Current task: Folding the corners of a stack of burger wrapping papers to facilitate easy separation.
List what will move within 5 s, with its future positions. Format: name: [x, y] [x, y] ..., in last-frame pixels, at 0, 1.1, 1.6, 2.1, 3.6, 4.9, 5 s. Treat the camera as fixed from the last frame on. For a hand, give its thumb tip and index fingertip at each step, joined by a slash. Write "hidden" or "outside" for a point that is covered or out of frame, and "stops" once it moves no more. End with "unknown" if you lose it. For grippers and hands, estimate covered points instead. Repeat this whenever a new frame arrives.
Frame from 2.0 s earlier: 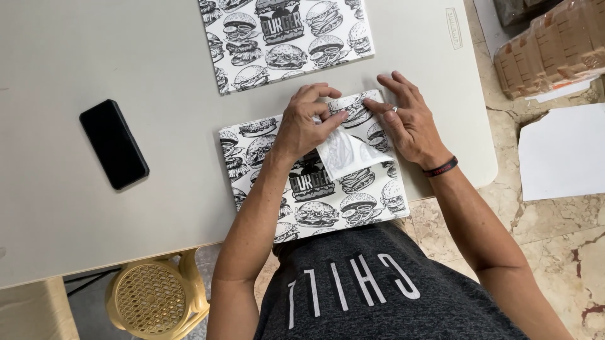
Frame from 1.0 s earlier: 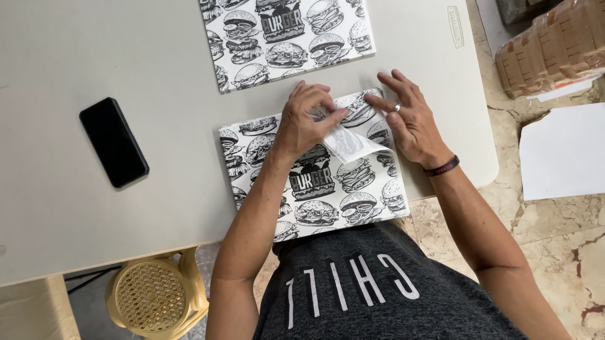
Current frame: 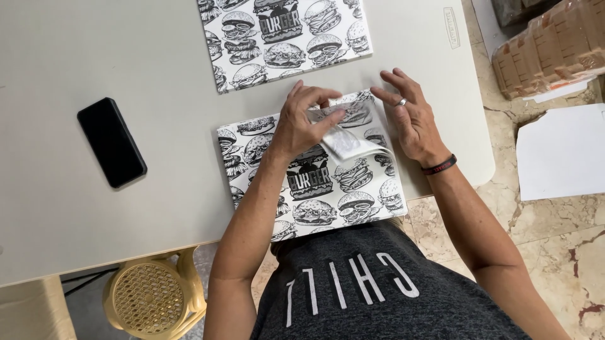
stack of burger-print wrapping papers: [310, 165] [310, 166] [311, 166] [310, 168] [227, 249] [312, 160] [304, 162]
black smartphone: [112, 143] [112, 143] [112, 143] [112, 143] hidden [107, 30] [87, 40]
left hand: [346, 114]/[338, 100] [347, 117]/[336, 96] [339, 115]/[332, 124] [337, 106]/[330, 95] [22, 299]/[23, 313] [167, 43]/[120, 29] [224, 73]/[194, 47]
right hand: [398, 107]/[372, 89] [400, 108]/[377, 79] [390, 106]/[365, 100] [397, 137]/[388, 85] [229, 181]/[231, 181] [378, 124]/[378, 125] [367, 124]/[366, 123]

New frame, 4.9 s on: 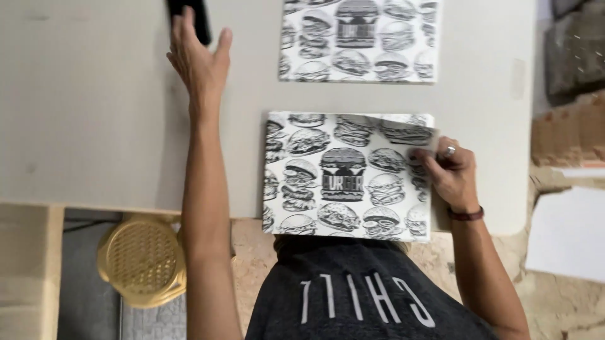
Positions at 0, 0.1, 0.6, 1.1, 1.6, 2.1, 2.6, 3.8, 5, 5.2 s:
black smartphone: [188, 11] [171, 17] stops
left hand: [235, 35]/[197, 12] [288, 76]/[268, 46] [364, 135]/[374, 124] [371, 122]/[362, 139] [379, 135]/[358, 144] [367, 122]/[359, 143] [375, 138]/[367, 125] [371, 124]/[359, 142] [372, 134]/[364, 134] [370, 128]/[360, 130]
right hand: [419, 155]/[420, 156] [410, 153]/[410, 152] [408, 152]/[412, 159] [421, 134]/[411, 115] [424, 138]/[402, 123] [435, 131]/[413, 115] [437, 134]/[413, 116] [432, 131]/[410, 118] [425, 140]/[404, 119] [435, 135]/[414, 115]

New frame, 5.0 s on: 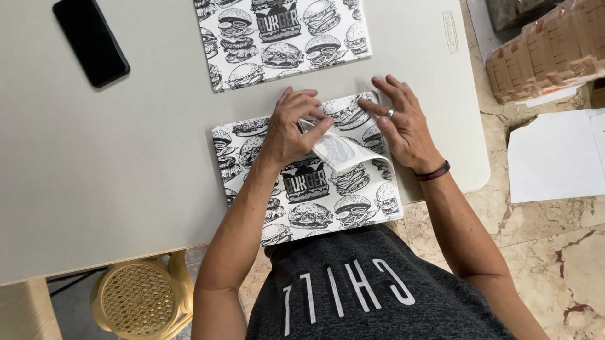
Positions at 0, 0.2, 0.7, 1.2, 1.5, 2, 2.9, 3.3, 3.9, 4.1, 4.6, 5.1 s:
left hand: [331, 121]/[324, 122] [327, 116]/[319, 119] [331, 120]/[317, 132] [328, 120]/[319, 127] [333, 119]/[318, 135] [330, 117]/[320, 130] [330, 124]/[324, 114] [330, 117]/[318, 135] [327, 113]/[321, 129] [330, 116]/[319, 133] [331, 121]/[318, 118] [332, 118]/[317, 135]
right hand: [382, 117]/[360, 99] [392, 110]/[368, 93] [380, 115]/[359, 103] [392, 108]/[369, 93] [383, 111]/[362, 103] [390, 108]/[368, 95] [394, 110]/[371, 90] [383, 112]/[363, 101] [392, 108]/[367, 96] [386, 109]/[364, 102] [392, 113]/[367, 95] [382, 112]/[362, 103]

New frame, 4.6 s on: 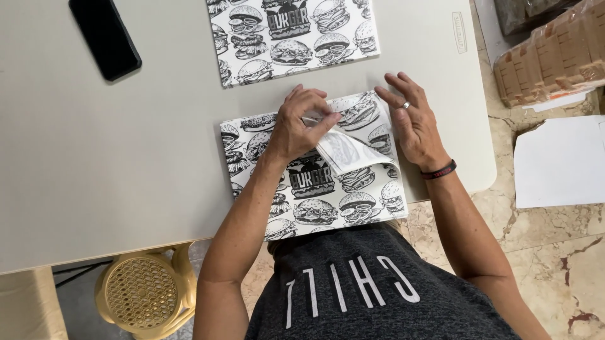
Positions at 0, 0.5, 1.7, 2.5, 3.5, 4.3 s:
left hand: [338, 117]/[325, 115] [339, 115]/[324, 131] [341, 118]/[331, 109] [338, 114]/[327, 110] [339, 111]/[325, 131] [339, 115]/[325, 110]

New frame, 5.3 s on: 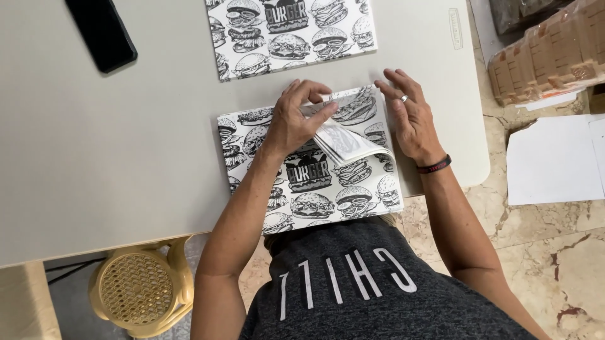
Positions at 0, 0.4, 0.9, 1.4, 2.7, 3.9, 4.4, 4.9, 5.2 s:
left hand: [338, 108]/[328, 102] [337, 104]/[324, 125] [337, 108]/[324, 124] [338, 108]/[326, 114] [336, 104]/[323, 123] [336, 108]/[323, 122] [334, 103]/[322, 123] [338, 108]/[324, 102] [335, 104]/[320, 124]
right hand: [395, 102]/[375, 82] [384, 105]/[369, 89] [383, 96]/[368, 91] [394, 97]/[371, 80] [391, 93]/[371, 95] [386, 102]/[367, 97] [394, 93]/[371, 93] [397, 96]/[373, 84] [395, 92]/[370, 93]

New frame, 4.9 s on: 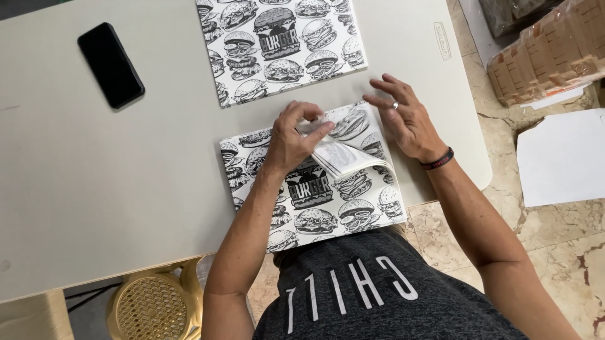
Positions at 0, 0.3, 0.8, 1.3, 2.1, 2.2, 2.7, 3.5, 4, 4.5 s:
left hand: [332, 126]/[319, 120] [329, 122]/[317, 141] [331, 127]/[319, 126] [330, 123]/[317, 139] [331, 124]/[317, 138] [331, 125]/[316, 139] [328, 122]/[320, 135] [333, 127]/[321, 129] [331, 125]/[319, 139] [332, 122]/[320, 140]
right hand: [387, 111]/[364, 100] [385, 106]/[363, 109] [386, 114]/[361, 105] [378, 116]/[359, 113] [377, 117]/[359, 114] [378, 117]/[358, 113] [391, 108]/[363, 102] [390, 108]/[364, 100] [377, 115]/[358, 112] [385, 108]/[363, 109]

